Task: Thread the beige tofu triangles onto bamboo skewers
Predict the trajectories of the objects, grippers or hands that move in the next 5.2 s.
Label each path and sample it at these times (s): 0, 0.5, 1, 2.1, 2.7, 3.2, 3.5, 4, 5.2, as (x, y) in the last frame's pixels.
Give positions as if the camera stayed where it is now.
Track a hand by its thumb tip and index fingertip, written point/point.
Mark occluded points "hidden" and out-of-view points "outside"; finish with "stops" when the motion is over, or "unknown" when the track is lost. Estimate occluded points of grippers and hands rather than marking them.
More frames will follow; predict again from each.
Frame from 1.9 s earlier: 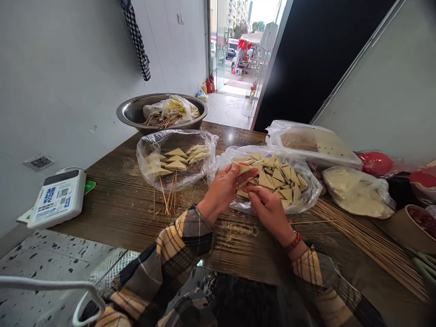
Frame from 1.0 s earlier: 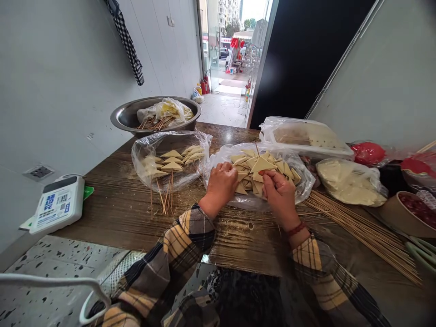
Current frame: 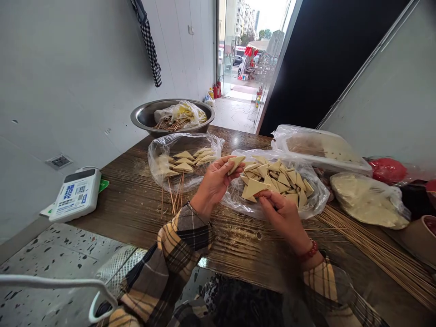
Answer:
bamboo skewer: (266, 200) (263, 200) (263, 200) (264, 199) (262, 199) (262, 199) (261, 198) (266, 193) (258, 194)
beige tofu triangle: (254, 189) (253, 190) (252, 191) (255, 188) (254, 189) (254, 188) (255, 186) (258, 178) (252, 184)
beige tofu triangle: (236, 163) (234, 164) (235, 165) (246, 168) (249, 169) (251, 172) (253, 173) (250, 164) (246, 169)
left hand: (237, 162)/(238, 159) (232, 162)/(236, 162) (234, 162)/(236, 162) (246, 166)/(246, 163) (245, 165)/(254, 168) (249, 168)/(257, 170) (253, 171)/(261, 172) (234, 157)/(248, 160) (253, 171)/(257, 169)

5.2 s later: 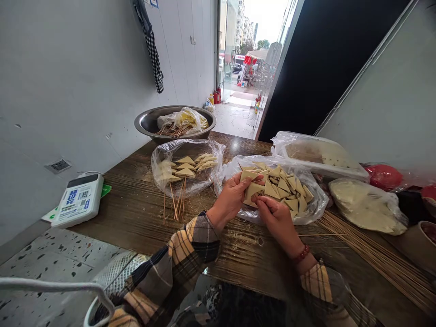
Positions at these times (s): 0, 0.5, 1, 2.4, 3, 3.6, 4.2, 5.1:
bamboo skewer: (260, 200) (280, 194) (280, 193) (278, 195) (275, 202) (272, 211) stops
beige tofu triangle: (253, 190) (277, 182) (276, 182) (274, 186) (268, 196) (266, 204) stops
beige tofu triangle: (248, 175) (274, 171) (271, 171) (269, 173) (258, 185) (255, 194) stops
beige tofu triangle: hidden hidden hidden (250, 179) (241, 171) (236, 172) (237, 172) (242, 173)
left hand: (255, 177)/(259, 175) (258, 188)/(258, 186) (248, 205)/(249, 199) (253, 179)/(252, 181) (245, 172)/(243, 170) (235, 169)/(236, 167) (237, 169)/(236, 168) (243, 171)/(242, 168)
right hand: (258, 202)/(251, 202) (279, 191)/(270, 192) (278, 190)/(269, 191) (276, 194)/(268, 195) (273, 204)/(266, 207) (271, 213)/(264, 216) stops

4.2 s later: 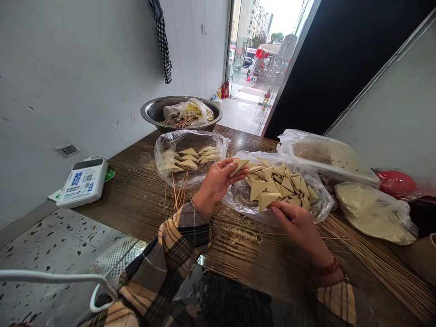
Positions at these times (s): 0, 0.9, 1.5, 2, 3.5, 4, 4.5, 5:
bamboo skewer: (273, 207) (273, 207) (272, 205) (269, 207) (277, 198) (265, 203) (260, 202) (261, 202)
beige tofu triangle: (267, 200) (267, 200) (266, 198) (265, 200) (273, 190) (261, 195) (256, 194) (257, 194)
beige tofu triangle: (257, 189) (257, 189) (257, 187) (256, 189) (266, 179) (254, 185) stops
beige tofu triangle: (240, 166) (245, 168) (248, 167) (248, 170) (260, 167) (248, 173) stops
left hand: (240, 162)/(240, 162) (246, 165)/(245, 162) (248, 167)/(248, 163) (248, 166)/(253, 171) (243, 161)/(251, 164) (246, 163)/(258, 166) (249, 167)/(255, 167) (251, 168)/(255, 168)
right hand: (272, 210)/(266, 210) (272, 209)/(266, 212) (270, 207)/(265, 208) (268, 209)/(263, 210) (274, 201)/(269, 200) (265, 205)/(262, 205) (264, 207)/(258, 205) (262, 206)/(257, 205)

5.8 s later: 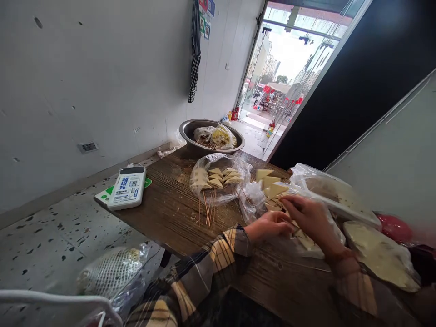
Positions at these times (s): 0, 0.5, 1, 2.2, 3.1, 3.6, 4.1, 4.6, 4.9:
bamboo skewer: (281, 199) (232, 186) (235, 189) stops
beige tofu triangle: (276, 192) (227, 180) (232, 177) stops
beige tofu triangle: (269, 183) (226, 175) (231, 172) stops
beige tofu triangle: (263, 174) (225, 170) (230, 167) stops
bamboo skewer: hidden hidden hidden hidden hidden (372, 265) (323, 213) (323, 214) (312, 215)
right hand: (284, 201)/(279, 202) (235, 184)/(236, 193) unknown

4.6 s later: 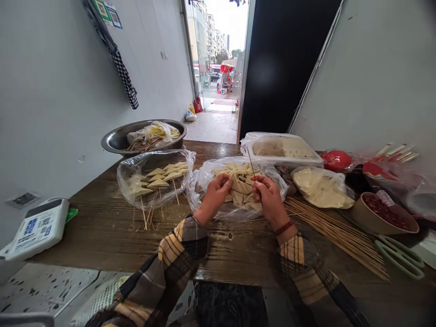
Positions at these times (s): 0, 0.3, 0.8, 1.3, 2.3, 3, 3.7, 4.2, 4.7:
bamboo skewer: (255, 179) (246, 184) (247, 185) (247, 183) (236, 195) (232, 198) (233, 197) stops
beige tofu triangle: (231, 181) (228, 182) (224, 177) (221, 175) (218, 177) (217, 178) (218, 178) (221, 178) (224, 178)
left hand: (235, 181)/(234, 183) (230, 184)/(231, 177) (223, 180)/(222, 178) (221, 176)/(221, 174) (218, 177)/(219, 174) (215, 178)/(218, 174) (215, 178)/(218, 174) (220, 178)/(220, 173) (222, 179)/(222, 171)
right hand: (255, 183)/(252, 180) (248, 185)/(243, 184) (245, 188)/(241, 189) (245, 188)/(240, 184) (235, 199)/(231, 197) (233, 203)/(224, 192) (233, 203)/(224, 192) (234, 200)/(226, 190) (234, 199)/(227, 189)

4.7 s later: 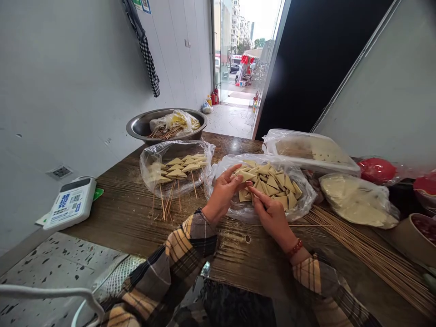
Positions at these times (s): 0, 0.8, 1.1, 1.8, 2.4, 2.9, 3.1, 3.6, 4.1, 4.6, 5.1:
bamboo skewer: (257, 195) (256, 196) (256, 195) (256, 196) (255, 196) (256, 196) (255, 196) (256, 196) (254, 195) (264, 191) (273, 186)
beige tofu triangle: (246, 175) (247, 179) (248, 179) (249, 180) (251, 181) (247, 181) (246, 180) (250, 182) (243, 177) (260, 179) (270, 176)
left hand: (245, 175)/(243, 167) (245, 176)/(252, 177) (246, 176)/(253, 177) (244, 176)/(248, 177) (246, 177)/(250, 178) (245, 176)/(248, 177) (243, 176)/(246, 176) (247, 177)/(250, 179) (242, 173)/(245, 174) (249, 176)/(252, 173) (257, 199)/(262, 192)
right hand: (256, 199)/(248, 187) (254, 200)/(246, 189) (254, 200)/(246, 189) (254, 200)/(247, 193) (253, 199)/(246, 192) (254, 200)/(246, 190) (254, 200)/(245, 190) (254, 199)/(247, 193) (251, 198)/(247, 198) (264, 190)/(259, 189) (274, 185)/(267, 184)

